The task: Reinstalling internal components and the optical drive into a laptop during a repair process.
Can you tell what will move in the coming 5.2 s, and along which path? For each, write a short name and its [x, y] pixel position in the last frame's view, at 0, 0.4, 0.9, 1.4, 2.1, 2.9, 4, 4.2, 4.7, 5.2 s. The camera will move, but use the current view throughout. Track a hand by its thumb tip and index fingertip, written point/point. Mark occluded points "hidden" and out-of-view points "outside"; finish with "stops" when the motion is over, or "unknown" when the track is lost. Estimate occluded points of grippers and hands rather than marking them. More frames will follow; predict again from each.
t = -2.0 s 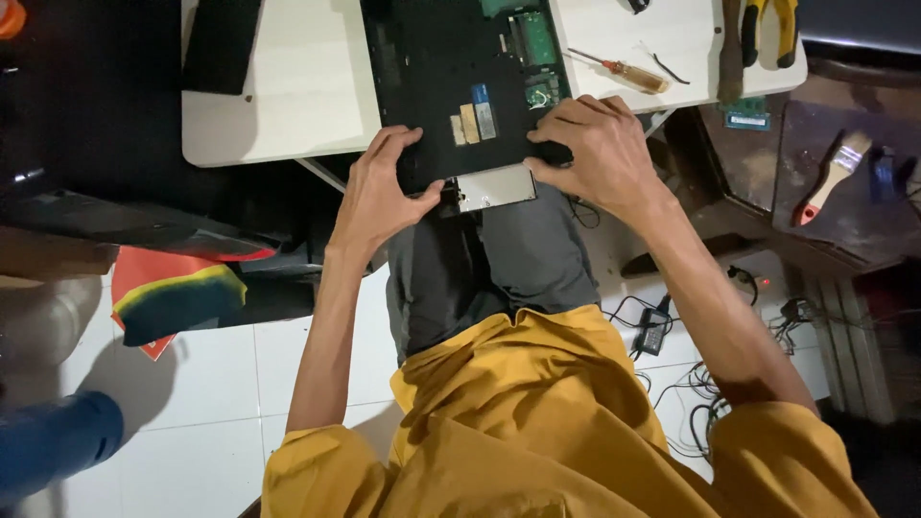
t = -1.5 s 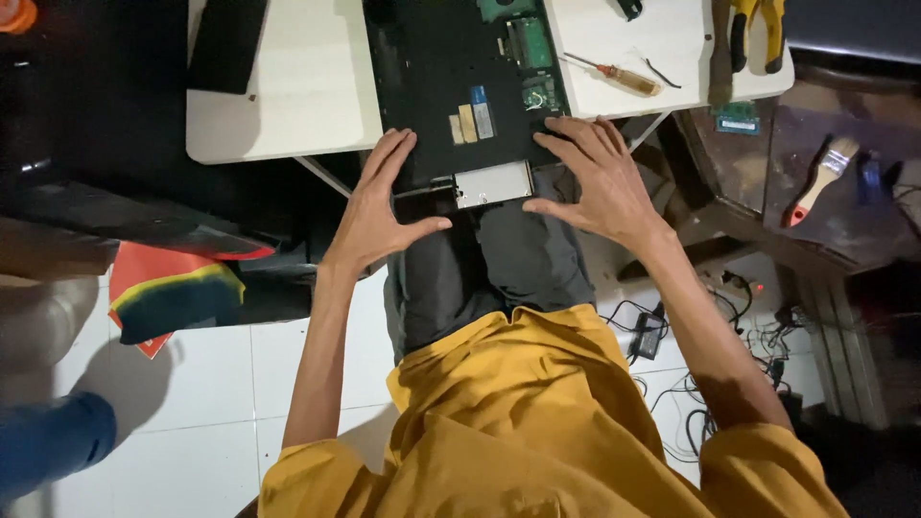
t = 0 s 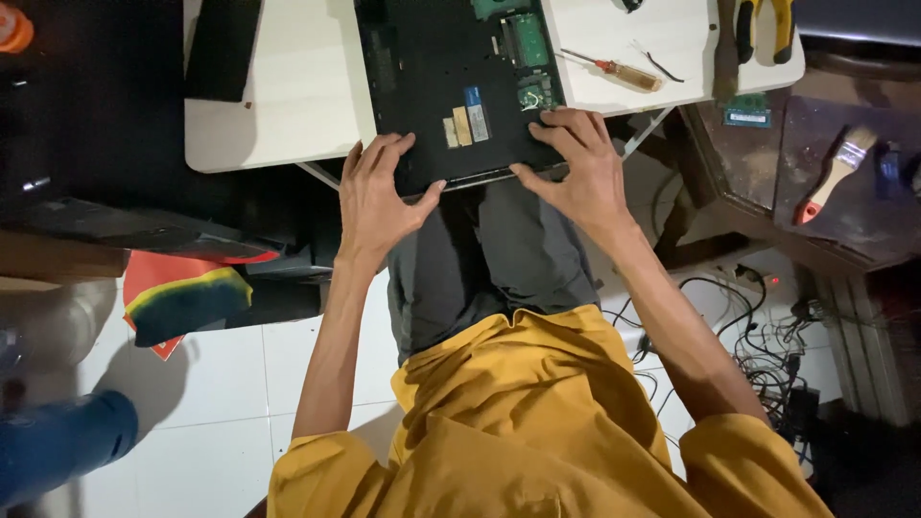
small screwdriver with amber handle: [619, 72] [619, 72] [619, 72] [619, 72] [601, 21] [480, 46] hidden hidden hidden hidden
left hand: [440, 182]/[414, 134] [441, 196]/[409, 129] [400, 126]/[408, 132] [392, 122]/[405, 140] [411, 48]/[418, 40] [470, 73]/[474, 60] [473, 50]/[462, 65] [469, 57]/[463, 55] [470, 79]/[466, 68] [454, 71]/[462, 51]
right hand: [518, 166]/[530, 129] [526, 174]/[538, 116] [542, 160]/[538, 115] [576, 131]/[560, 112] [588, 26]/[585, 9] [481, 56]/[482, 51] [460, 43]/[446, 14] [462, 34]/outside [464, 38]/[444, 10] [464, 34]/[444, 14]

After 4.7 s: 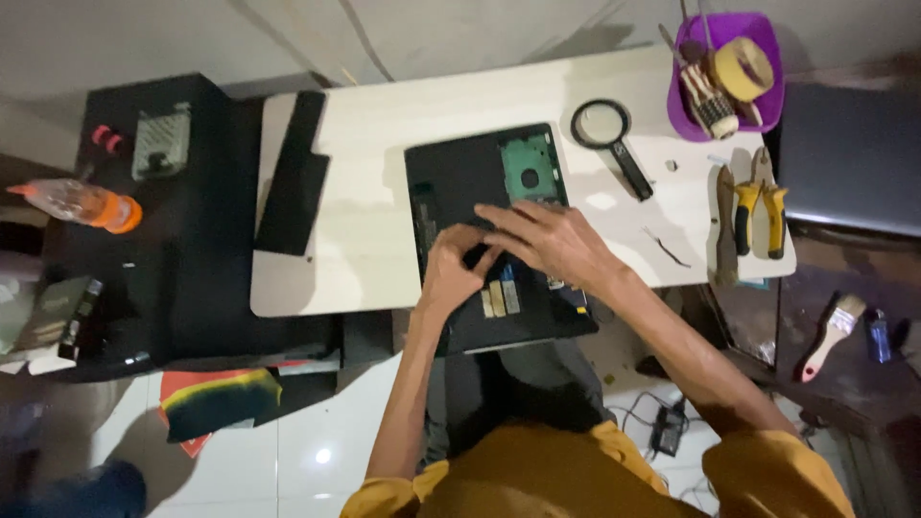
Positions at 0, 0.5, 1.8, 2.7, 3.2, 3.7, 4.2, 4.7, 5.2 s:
left hand: [499, 249]/[495, 237] [486, 246]/[494, 232] [497, 250]/[489, 243] [501, 248]/[496, 232] [497, 246]/[487, 217] [492, 246]/[482, 211] [494, 241]/[482, 225] [503, 248]/[499, 235] [494, 251]/[492, 227]

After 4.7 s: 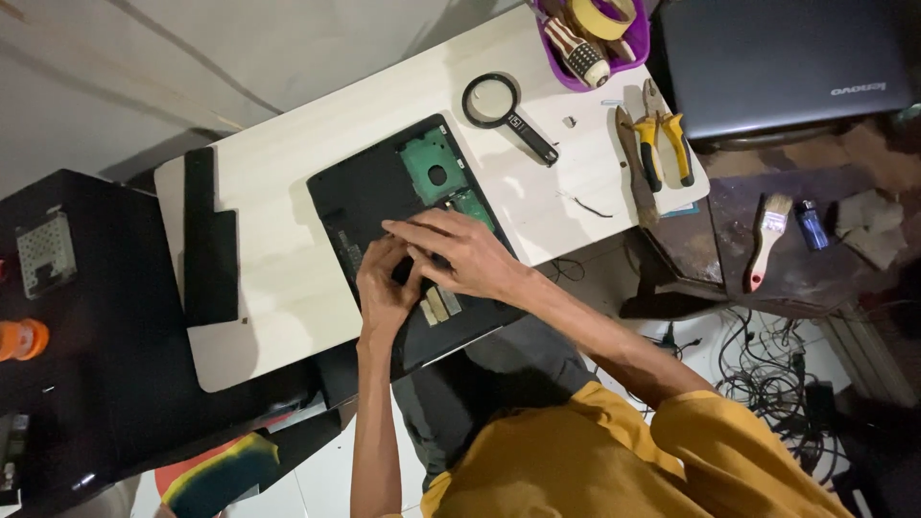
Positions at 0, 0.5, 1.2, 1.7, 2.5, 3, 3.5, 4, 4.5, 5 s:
small screwdriver with amber handle: hidden hidden hidden hidden [396, 236] [428, 204] [545, 135] [551, 118] [585, 154] [543, 154]
left hand: [428, 251]/[421, 240] [423, 256]/[410, 235] [419, 253]/[411, 240] [415, 259]/[374, 238] [419, 251]/[414, 238] [424, 243]/[426, 236] [422, 240]/[425, 238] [417, 246]/[418, 235] [415, 242]/[415, 227] [370, 244]/[376, 216]
right hand: [407, 248]/[385, 226] [405, 248]/[381, 225] [401, 248]/[376, 232] [401, 247]/[375, 224] [398, 245]/[378, 220] [414, 216]/[410, 202] [535, 150]/[560, 136] [541, 128]/[554, 121] [584, 159]/[588, 153] [535, 165]/[533, 164]

